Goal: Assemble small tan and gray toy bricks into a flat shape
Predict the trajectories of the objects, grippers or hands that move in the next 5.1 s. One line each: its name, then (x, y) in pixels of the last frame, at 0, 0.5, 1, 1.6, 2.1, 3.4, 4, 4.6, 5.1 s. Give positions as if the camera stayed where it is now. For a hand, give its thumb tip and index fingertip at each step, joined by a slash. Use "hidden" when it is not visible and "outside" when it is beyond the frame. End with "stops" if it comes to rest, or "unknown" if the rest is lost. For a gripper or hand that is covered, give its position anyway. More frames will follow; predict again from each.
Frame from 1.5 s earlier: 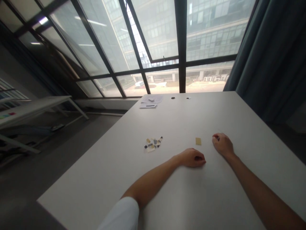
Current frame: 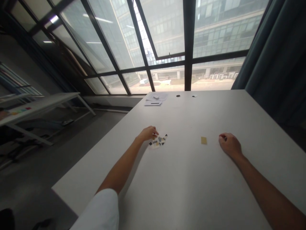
small white brick: (156, 135) (156, 130) (186, 133) (202, 138) (201, 139) (201, 141) stops
left hand: (156, 136)/(158, 135) (159, 133)/(159, 131) (188, 133)/(186, 133) (204, 137)/(201, 137) (202, 142)/(204, 135) (201, 145)/(203, 139) stops
right hand: (221, 137)/(220, 137) (221, 137)/(220, 137) (220, 135)/(219, 135) (203, 140)/(205, 137) (206, 141)/(206, 137) (204, 145)/(203, 140) stops

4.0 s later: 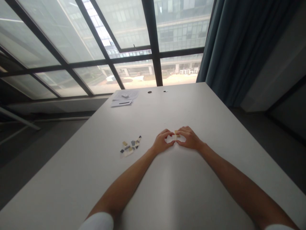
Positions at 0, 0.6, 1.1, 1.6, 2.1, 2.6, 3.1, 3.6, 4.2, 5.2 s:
left hand: (175, 141)/(175, 135) (174, 141)/(175, 135) (174, 141)/(175, 136) (175, 141)/(175, 135) (175, 140)/(176, 133) (173, 136)/(173, 132) (173, 136)/(173, 133) (173, 136)/(173, 133) (174, 138)/(173, 135) (174, 140)/(175, 133)

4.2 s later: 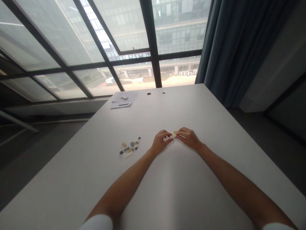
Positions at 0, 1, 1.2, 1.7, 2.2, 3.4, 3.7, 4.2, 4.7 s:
small white brick: (174, 135) (173, 136) (173, 137) (174, 137) (173, 137) (182, 133) stops
left hand: (173, 139)/(173, 136) (173, 140)/(174, 134) (174, 140)/(174, 134) (173, 141)/(174, 134) (174, 141)/(174, 135) (169, 134)/(171, 134) stops
right hand: (177, 136)/(175, 136) (177, 139)/(173, 135) (176, 140)/(173, 134) (177, 140)/(173, 135) (177, 140)/(173, 135) (183, 135)/(181, 131) stops

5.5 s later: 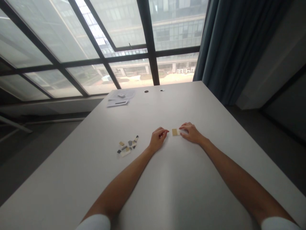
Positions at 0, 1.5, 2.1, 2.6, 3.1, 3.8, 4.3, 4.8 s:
left hand: (167, 132)/(169, 132) (170, 136)/(170, 135) (173, 142)/(175, 142) stops
right hand: (181, 133)/(179, 130) (180, 132)/(180, 132) (176, 141)/(176, 144) (177, 141)/(176, 143) stops

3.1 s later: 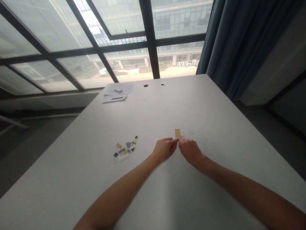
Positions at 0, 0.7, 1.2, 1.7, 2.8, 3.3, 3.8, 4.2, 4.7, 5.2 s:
left hand: (177, 143)/(179, 143) (176, 143)/(179, 143) (176, 143)/(179, 143) (176, 143)/(179, 143) (176, 143)/(178, 143) (174, 142)/(175, 144) (173, 144)/(171, 148) (172, 145)/(170, 148) (171, 145)/(169, 148) (169, 144)/(165, 147)
right hand: (181, 142)/(180, 143) (182, 141)/(180, 142) (181, 141)/(180, 142) (181, 140)/(180, 142) (190, 128)/(189, 133) (190, 127)/(190, 132) (190, 128)/(191, 133) (190, 127)/(190, 132) stops

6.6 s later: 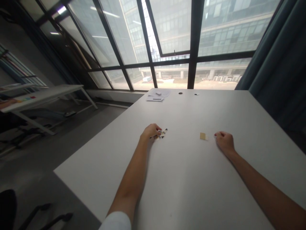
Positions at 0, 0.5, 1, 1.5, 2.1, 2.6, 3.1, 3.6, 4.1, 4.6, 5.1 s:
narrow gray brick: (159, 133) (159, 131) (164, 128) (192, 129) (195, 132) (196, 133) (196, 136) stops
left hand: (160, 134)/(161, 130) (160, 135)/(161, 132) (165, 128)/(164, 128) (191, 130)/(189, 131) (193, 134)/(190, 135) (195, 135)/(193, 137) (195, 138)/(196, 134) stops
right hand: (217, 134)/(214, 136) (217, 134)/(214, 135) (216, 133)/(213, 135) (213, 132)/(210, 132) (197, 135)/(195, 132) (195, 137)/(195, 132) (195, 138)/(194, 134) stops

